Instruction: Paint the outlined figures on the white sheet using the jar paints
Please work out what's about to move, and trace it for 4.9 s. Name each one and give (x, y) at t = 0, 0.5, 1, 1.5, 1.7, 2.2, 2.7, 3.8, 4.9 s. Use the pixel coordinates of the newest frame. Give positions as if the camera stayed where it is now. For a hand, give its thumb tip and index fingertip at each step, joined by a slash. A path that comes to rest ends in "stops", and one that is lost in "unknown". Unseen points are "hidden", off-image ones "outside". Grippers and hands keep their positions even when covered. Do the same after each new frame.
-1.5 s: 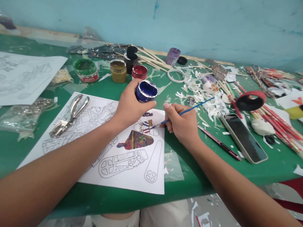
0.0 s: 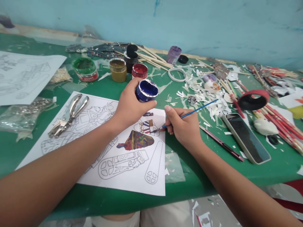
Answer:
blue paint jar: (147, 91) (155, 102) (155, 103) (153, 101) (152, 101) (149, 96) (148, 93) stops
thin blue paintbrush: (185, 115) (218, 107) (215, 104) (215, 105) (218, 106) (207, 108) (184, 113) stops
left hand: (152, 102)/(148, 88) (155, 110)/(161, 93) (154, 113)/(163, 95) (154, 111)/(160, 93) (153, 111)/(159, 93) (152, 106)/(154, 89) stops
right hand: (163, 103)/(168, 125) (208, 87)/(193, 105) (201, 85)/(189, 104) (202, 85)/(189, 104) (203, 87)/(189, 105) (195, 89)/(185, 113) (164, 102)/(168, 122) (162, 104)/(168, 125) (162, 105)/(169, 125)

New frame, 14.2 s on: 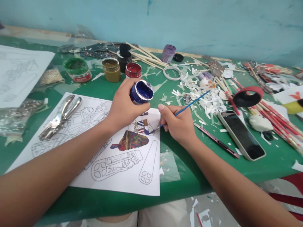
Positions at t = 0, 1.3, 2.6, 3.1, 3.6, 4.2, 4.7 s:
right hand: (157, 103)/(164, 124) (158, 97)/(162, 119) (158, 99)/(163, 121) (157, 99)/(163, 122) (158, 98)/(162, 121) (158, 98)/(163, 121) (162, 97)/(164, 121)

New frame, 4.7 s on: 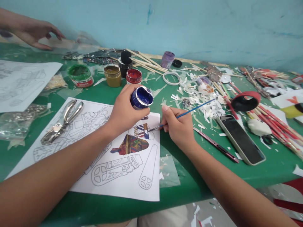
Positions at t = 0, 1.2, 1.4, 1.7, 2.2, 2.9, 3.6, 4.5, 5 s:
blue paint jar: (142, 98) (145, 105) (145, 105) (145, 104) (143, 104) (135, 92) stops
thin blue paintbrush: (181, 115) (200, 92) (199, 93) (197, 92) (201, 91) (167, 106) (169, 105) (180, 121) (181, 120)
left hand: (145, 108)/(145, 92) (146, 113)/(152, 95) (146, 113)/(152, 95) (146, 114)/(152, 96) (146, 112)/(150, 93) (142, 101)/(139, 82) (141, 101)/(137, 80) (142, 101)/(138, 82) (142, 101)/(139, 82)
right hand: (161, 103)/(164, 125) (186, 68)/(175, 100) (183, 69)/(172, 101) (184, 68)/(174, 99) (197, 63)/(182, 97) (145, 98)/(155, 119) (151, 95)/(158, 118) (157, 114)/(164, 131) (158, 112)/(165, 130)

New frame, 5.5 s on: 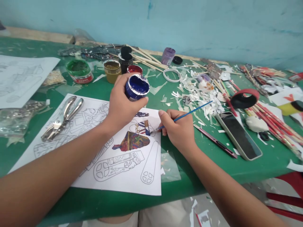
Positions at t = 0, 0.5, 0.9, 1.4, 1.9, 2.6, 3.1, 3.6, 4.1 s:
blue paint jar: (137, 88) (137, 87) (137, 88) (137, 88) (137, 88) (137, 87) (146, 100) (148, 104) (149, 106)
thin blue paintbrush: (181, 117) (181, 116) (182, 116) (182, 116) (182, 116) (183, 115) (209, 114) (201, 112) (199, 109)
left hand: (143, 98)/(140, 78) (143, 97)/(141, 78) (144, 98)/(141, 79) (144, 97)/(141, 79) (144, 97)/(141, 79) (144, 98)/(141, 79) (146, 108)/(152, 88) (148, 113)/(158, 93) (149, 115)/(159, 95)
right hand: (159, 110)/(167, 127) (159, 109)/(168, 126) (160, 109)/(168, 127) (159, 108)/(168, 127) (159, 107)/(168, 126) (160, 105)/(167, 124) (218, 94)/(188, 110) (189, 91)/(174, 111) (192, 89)/(178, 106)

